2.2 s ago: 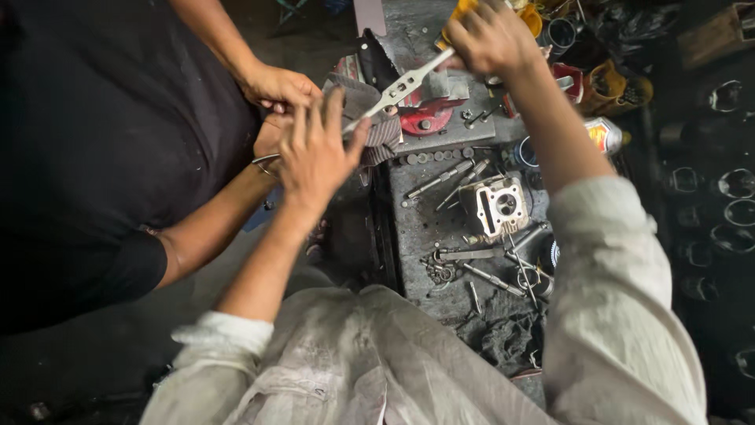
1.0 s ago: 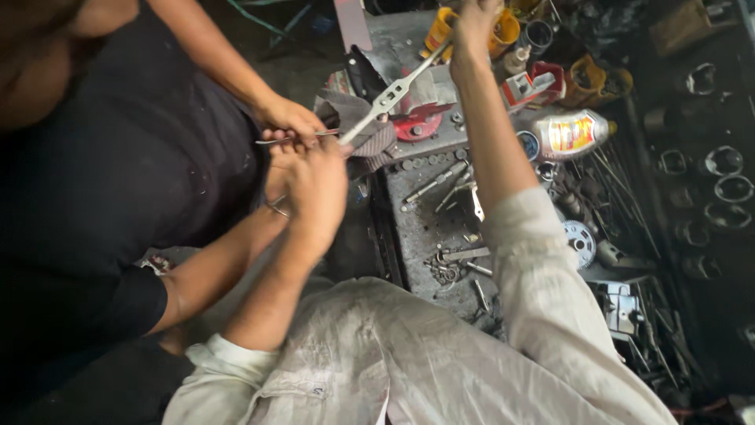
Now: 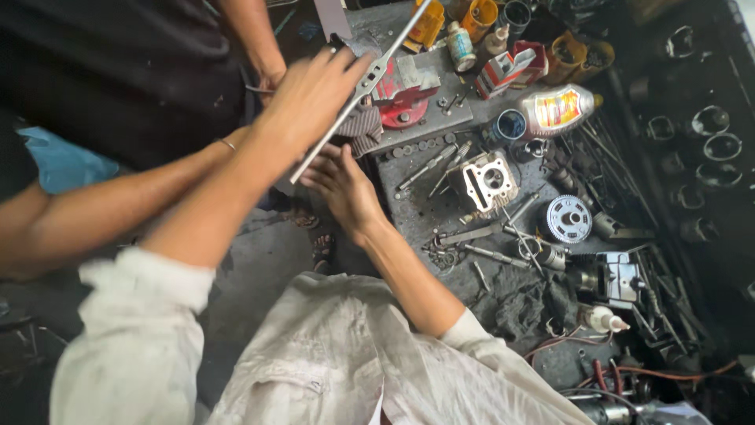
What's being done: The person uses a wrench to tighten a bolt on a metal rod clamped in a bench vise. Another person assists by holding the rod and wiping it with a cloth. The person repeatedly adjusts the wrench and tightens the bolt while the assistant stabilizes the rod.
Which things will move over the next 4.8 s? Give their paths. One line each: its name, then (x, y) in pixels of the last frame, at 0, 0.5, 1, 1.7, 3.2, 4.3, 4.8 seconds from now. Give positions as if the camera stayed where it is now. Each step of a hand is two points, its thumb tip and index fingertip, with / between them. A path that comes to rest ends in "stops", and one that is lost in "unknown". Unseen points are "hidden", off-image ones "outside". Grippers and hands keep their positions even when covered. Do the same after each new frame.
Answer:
long steel tap wrench: (372, 77) (373, 80) (380, 87) (368, 83) (388, 91) (395, 85) (401, 104)
left hand: (338, 90)/(364, 58) (406, 50)/(425, 37) (438, 52)/(425, 35) (308, 47)/(307, 41) (330, 72)/(316, 80) (358, 255)/(365, 256) (301, 259)/(310, 258)
right hand: (349, 148)/(315, 148) (336, 133)/(306, 135) (344, 142)/(316, 163) (428, 106)/(432, 145) (492, 69)/(501, 58) (395, 37)/(403, 47) (417, 152)/(457, 160)

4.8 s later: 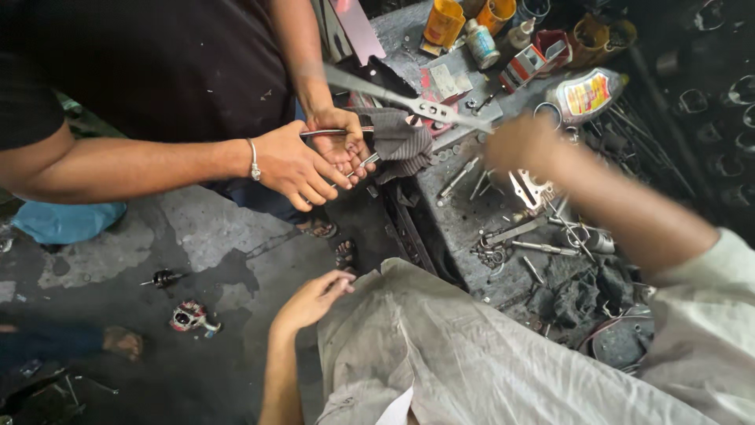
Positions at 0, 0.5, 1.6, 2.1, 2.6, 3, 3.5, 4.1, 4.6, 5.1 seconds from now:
long steel tap wrench: (432, 111) (416, 116) (413, 112) (427, 94) (416, 104) (419, 118) (418, 113) (420, 107) (404, 91) (424, 110)
left hand: (351, 279)/(357, 276) (426, 256)/(430, 249) (422, 122)/(419, 109) (425, 133)/(419, 121) (423, 135)/(417, 120) (428, 135)/(423, 127) (428, 130)/(419, 125) (422, 122)/(418, 118) (425, 121)/(415, 104) (419, 121)/(412, 93)
right hand: (456, 158)/(494, 159) (389, 210)/(410, 187) (439, 57)/(453, 80) (388, 219)/(404, 196) (405, 112)/(422, 86) (420, 147)/(391, 139) (400, 119)/(442, 83) (406, 134)/(384, 110) (403, 116)/(393, 76) (426, 129)/(411, 111)

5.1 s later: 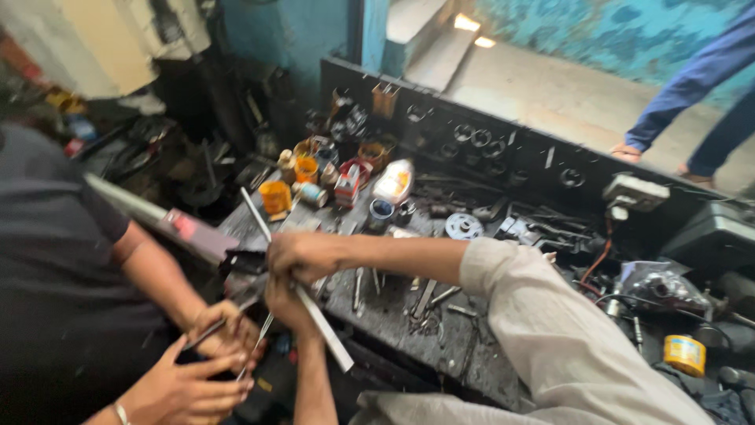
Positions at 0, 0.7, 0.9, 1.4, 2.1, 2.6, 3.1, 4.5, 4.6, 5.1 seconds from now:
long steel tap wrench: (283, 262) (284, 257) (281, 260) (265, 260) (327, 261) (464, 354) (547, 410) (478, 320) (473, 313) (465, 298)
left hand: (284, 271)/(266, 257) (292, 269)/(288, 268) (292, 269)/(284, 262) (288, 270)/(286, 268) (331, 275)/(324, 268) (453, 359)/(453, 346) (439, 358)/(452, 351) (469, 312)/(459, 302) (463, 310)/(453, 299) (465, 310)/(458, 294)
right hand: (294, 273)/(273, 269) (299, 271)/(270, 274) (294, 266)/(272, 265) (278, 271)/(263, 256) (327, 274)/(320, 246) (472, 352)/(456, 360) (557, 403)/(539, 405) (478, 334)/(472, 317) (472, 331)/(465, 313) (481, 307)/(463, 307)

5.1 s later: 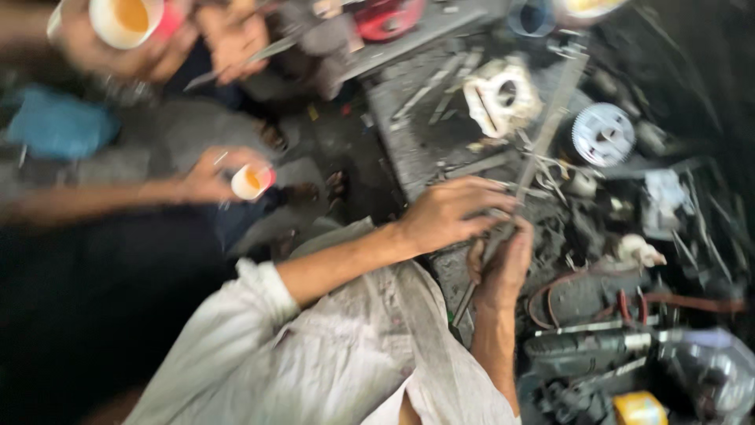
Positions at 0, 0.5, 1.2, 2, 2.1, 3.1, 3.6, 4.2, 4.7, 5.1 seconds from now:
long steel tap wrench: (514, 213) (498, 210) (484, 199) (365, 62) (326, 39) outside outside outside outside (338, 5)
short steel threading tap: (503, 221) (517, 229) (502, 220) (454, 226) (447, 227) (443, 221) stops
left hand: (498, 225)/(509, 204) (492, 233)/(505, 207) (475, 214)/(495, 196) (371, 82)/(364, 40) (354, 45)/outside (336, 3)/outside (316, 1)/outside (341, 64)/(318, 3) (258, 68)/(268, 23) outside
right hand: (520, 234)/(504, 215) (542, 222)/(491, 212) (518, 220)/(470, 197) (434, 211)/(421, 211) (441, 199)/(429, 198) (447, 34)/(459, 15) (325, 97)/(344, 97) outside outside (356, 122)/(372, 119)

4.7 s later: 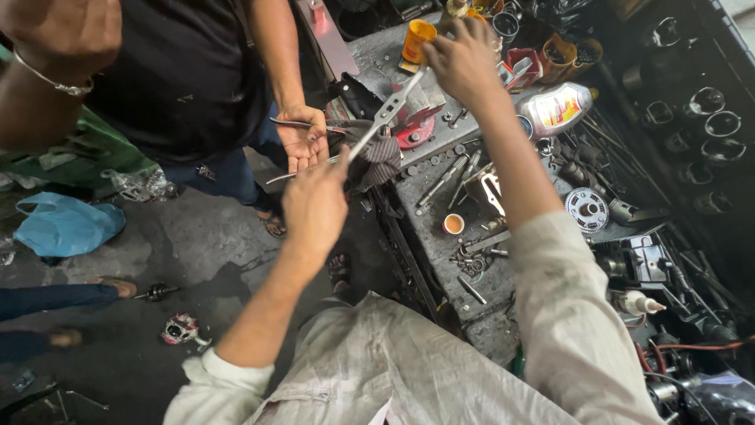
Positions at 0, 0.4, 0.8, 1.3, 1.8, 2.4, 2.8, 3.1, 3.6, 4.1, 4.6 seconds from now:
long steel tap wrench: (390, 107) (386, 131) (382, 135) (376, 131) (387, 112) (392, 115) (387, 137) (381, 131) (380, 127) (376, 119) (372, 124)
left hand: (333, 176)/(344, 146) (358, 64)/(379, 60) (384, 109)/(385, 71) (298, 197)/(303, 190) (408, 43)/(408, 32) (334, 187)/(331, 170) (366, 58)/(388, 45) (387, 97)/(403, 86) (310, 188)/(318, 171) (339, 68)/(327, 39) (287, 112)/(289, 107)
right hand: (425, 46)/(435, 41) (407, 212)/(415, 208) (363, 205)/(364, 211) (445, 62)/(457, 70) (351, 210)/(364, 207) (442, 57)/(447, 45) (397, 224)/(397, 221) (346, 192)/(355, 194) (443, 67)/(453, 53) (461, 179)/(474, 181) (488, 146)/(489, 138)

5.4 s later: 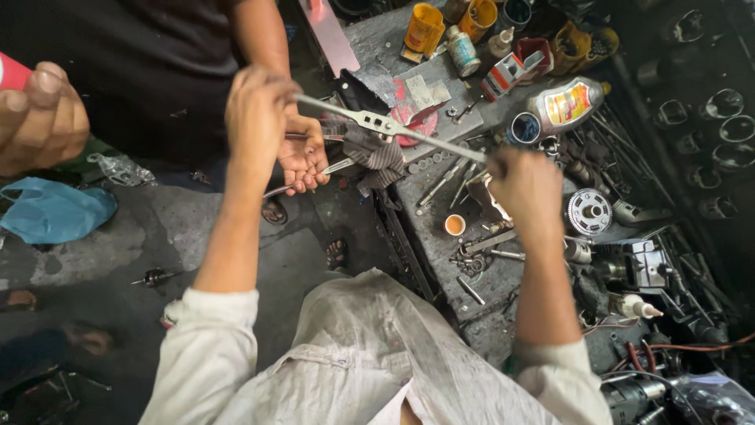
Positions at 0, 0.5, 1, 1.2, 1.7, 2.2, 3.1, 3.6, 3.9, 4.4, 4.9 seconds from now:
long steel tap wrench: (376, 122) (397, 119) (399, 119) (397, 125) (387, 132) (385, 132) (398, 117) (399, 122) (391, 137) (385, 136) (384, 125)
left hand: (286, 97)/(295, 90) (426, 64)/(434, 38) (335, 193)/(345, 167) (304, 130)/(318, 122) (402, 104)/(432, 96) (325, 204)/(331, 183) (391, 196)/(402, 186) (316, 114)/(297, 108) unknown
right hand: (488, 171)/(493, 169) (332, 229)/(341, 223) (442, 55)/(448, 42) (492, 108)/(507, 124) (335, 229)/(345, 216) (431, 59)/(447, 44) (428, 168)/(422, 161) (496, 85)/(499, 79) (418, 247)/(407, 236) (463, 91)/(465, 96) (490, 136)/(497, 160)

